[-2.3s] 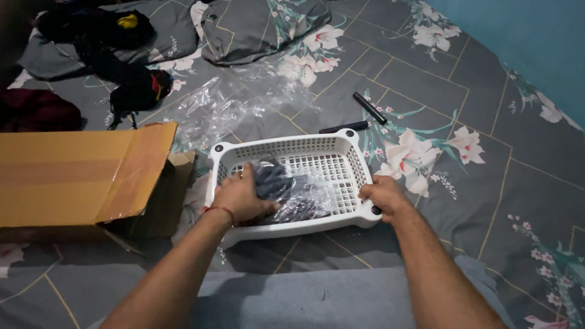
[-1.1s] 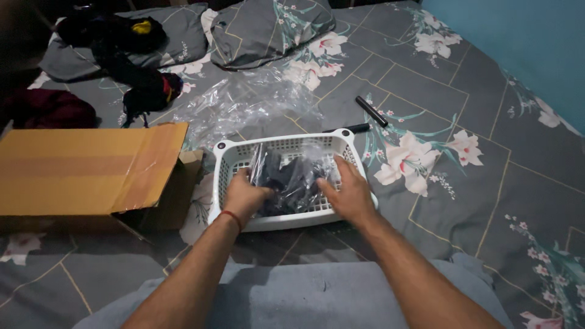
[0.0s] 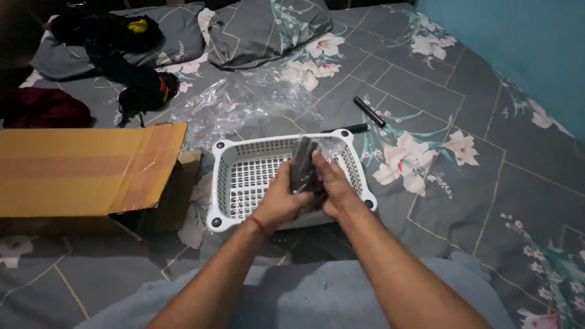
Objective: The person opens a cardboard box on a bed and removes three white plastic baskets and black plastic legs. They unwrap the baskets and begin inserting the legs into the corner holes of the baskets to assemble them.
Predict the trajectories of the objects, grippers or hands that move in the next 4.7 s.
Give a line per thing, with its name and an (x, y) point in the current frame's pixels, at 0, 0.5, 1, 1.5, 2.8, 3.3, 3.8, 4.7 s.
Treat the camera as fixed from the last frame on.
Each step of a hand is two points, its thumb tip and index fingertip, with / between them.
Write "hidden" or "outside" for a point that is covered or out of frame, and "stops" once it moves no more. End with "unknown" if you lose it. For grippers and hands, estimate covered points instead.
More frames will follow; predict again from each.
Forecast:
small clear plastic bag: (309, 172) (359, 160) (368, 160) (394, 164) (388, 147) (391, 134) (403, 162) (410, 167)
bunch of black plastic legs: (307, 172) (359, 162) (368, 162) (392, 170) (386, 157) (386, 152) (390, 177) (392, 181)
left hand: (309, 197)/(299, 168) (354, 166)/(336, 134) (336, 186)/(314, 164) (325, 208)/(316, 187) (325, 215)/(320, 198) (326, 218)/(321, 202) stops
right hand: (317, 154)/(303, 156) (380, 155)/(358, 147) (392, 153)/(372, 141) (402, 159)/(418, 157) (407, 126)/(412, 124) (404, 143)/(407, 138) (401, 167)/(435, 160) (392, 180)/(445, 190)

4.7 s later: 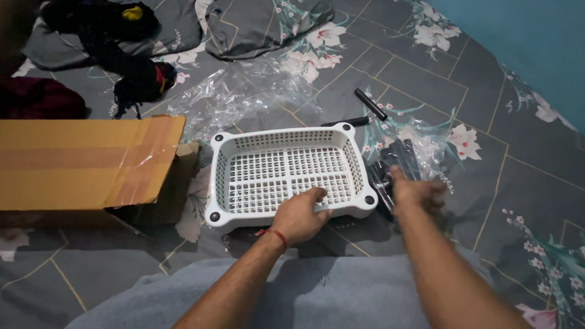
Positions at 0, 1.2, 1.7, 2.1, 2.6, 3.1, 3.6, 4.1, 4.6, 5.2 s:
small clear plastic bag: (411, 160) (408, 114) (420, 85) (415, 54) (369, 135) (442, 90) (433, 86) stops
bunch of black plastic legs: (393, 174) (399, 127) (389, 151) (397, 168) stops
left hand: (330, 213)/(322, 195) (329, 215)/(324, 198) (329, 215)/(324, 199) (329, 215)/(324, 197) (329, 215)/(323, 198) (330, 217)/(325, 200) (326, 215)/(323, 199) (302, 214)/(300, 210) (303, 207)/(300, 204) (297, 211)/(299, 202)
right hand: (393, 173)/(446, 183) (427, 88)/(431, 88) (481, 27)/(480, 24) (532, 34)/(534, 27) (400, 123)/(401, 139) (428, 116)/(432, 109) (431, 117)/(412, 135) (360, 170)/(365, 169) (392, 180)/(367, 183) (358, 193)/(355, 188)

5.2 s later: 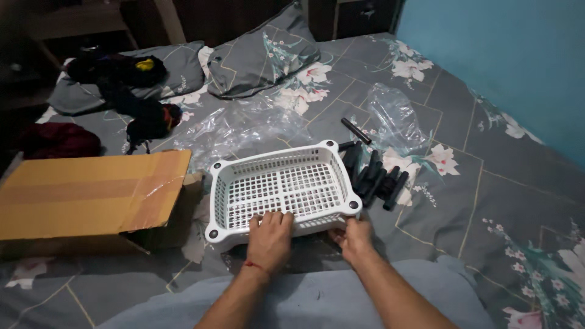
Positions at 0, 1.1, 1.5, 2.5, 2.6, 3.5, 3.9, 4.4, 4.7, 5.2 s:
white plastic basket with black corner plugs: (282, 192) (268, 171) (262, 168) (365, 147) (372, 150) (382, 159) stops
white plastic basket: hidden (284, 205) (274, 214) (268, 192) (267, 193) (266, 192) (267, 191) (266, 190) (286, 166) (264, 159)
white plastic basket: hidden hidden hidden hidden hidden (279, 218) (280, 216) (281, 215) (286, 184) (268, 181)
white plastic basket: hidden hidden hidden hidden hidden hidden (287, 231) (289, 232) (275, 229) (274, 220)
left hand: (289, 229)/(290, 221) (257, 199)/(263, 193) (267, 207)/(270, 198) (268, 226)/(274, 213) (266, 223)/(272, 215) (267, 214)/(268, 213) (274, 210)/(269, 208) (271, 205)/(269, 204) (288, 214)/(288, 215) (274, 200)/(277, 201)
right hand: (346, 213)/(344, 209) (328, 194)/(321, 198) (321, 202)/(316, 202) (391, 179)/(389, 176) (397, 183)/(390, 181) (322, 208)/(323, 209) (329, 212)/(328, 208) (333, 215)/(333, 208) (343, 213)/(336, 212) (340, 210)/(366, 209)

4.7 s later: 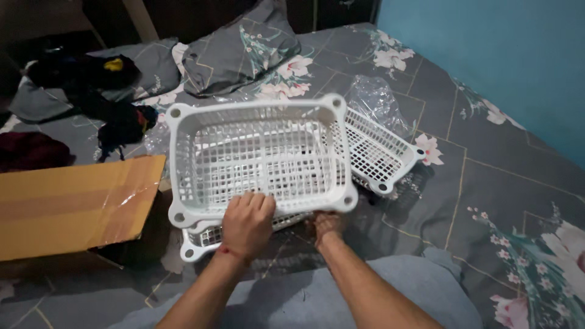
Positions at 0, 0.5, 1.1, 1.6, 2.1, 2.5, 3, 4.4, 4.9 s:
white plastic basket: (261, 159) (237, 152) (251, 125) (244, 97) (243, 118) stops
white plastic basket: (263, 178) (244, 176) (253, 187) (254, 179) (249, 177) (241, 175) (258, 135) (262, 172) (257, 191)
white plastic basket: (256, 226) (239, 221) stops
left hand: (267, 210)/(267, 210) (251, 196)/(254, 196) (270, 212)/(271, 201) (265, 219)/(268, 215) (258, 211)/(260, 210) (256, 208)/(259, 209) (258, 210)/(262, 197) (168, 233)/(166, 234) (195, 223)/(192, 222)
right hand: (328, 205)/(321, 205) (324, 202)/(350, 200) (319, 157)/(318, 152) (288, 121)/(288, 117) (296, 142)/(298, 136) (317, 169)/(345, 149) (327, 166)/(325, 159) (340, 175)/(336, 174) (337, 187)/(330, 189)

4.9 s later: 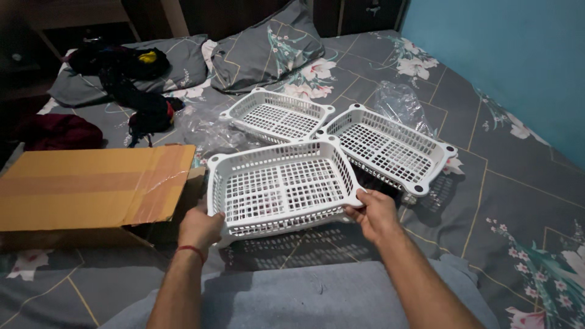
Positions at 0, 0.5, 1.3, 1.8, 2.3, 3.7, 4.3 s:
white plastic basket: (282, 187) (279, 189) (276, 194) (276, 196) (276, 196) (267, 129) (260, 131)
white plastic basket: (282, 225) (282, 225) (282, 225) (282, 225) (293, 226) (285, 197) (276, 202)
black plastic leg: hidden hidden hidden (389, 200) (380, 199) (358, 194) (357, 189)
left hand: (222, 214)/(218, 213) (219, 212)/(213, 216) (276, 220)/(280, 217) (283, 225)/(282, 224) (278, 222)/(278, 219) (272, 143)/(282, 124) (295, 244)/(294, 231)
right hand: (360, 190)/(353, 191) (355, 194)/(348, 196) (388, 201)/(407, 198) (368, 202)/(363, 207) (357, 203)/(349, 207) (345, 211)/(349, 215) (350, 204)/(359, 208)

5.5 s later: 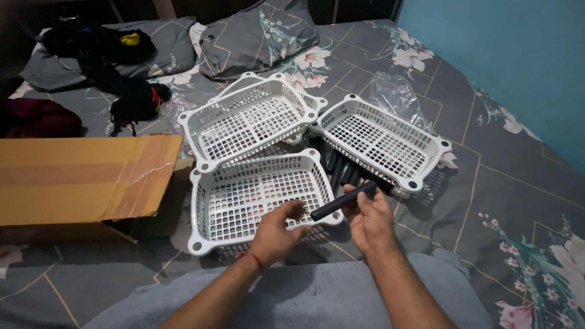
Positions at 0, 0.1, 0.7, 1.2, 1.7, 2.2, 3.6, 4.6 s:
left hand: (308, 227)/(303, 206) (313, 227)/(310, 209) (295, 231)/(298, 225) (298, 228)/(298, 228) (301, 225)/(300, 226) (300, 224)/(299, 224) (311, 222)/(311, 222) (299, 226)/(303, 225)
right hand: (363, 193)/(363, 182) (363, 193)/(368, 180) (345, 199)/(354, 186) (341, 209)/(342, 198) (337, 214)/(340, 204) (330, 213)/(335, 205) (318, 191)/(326, 206) (368, 193)/(378, 192)

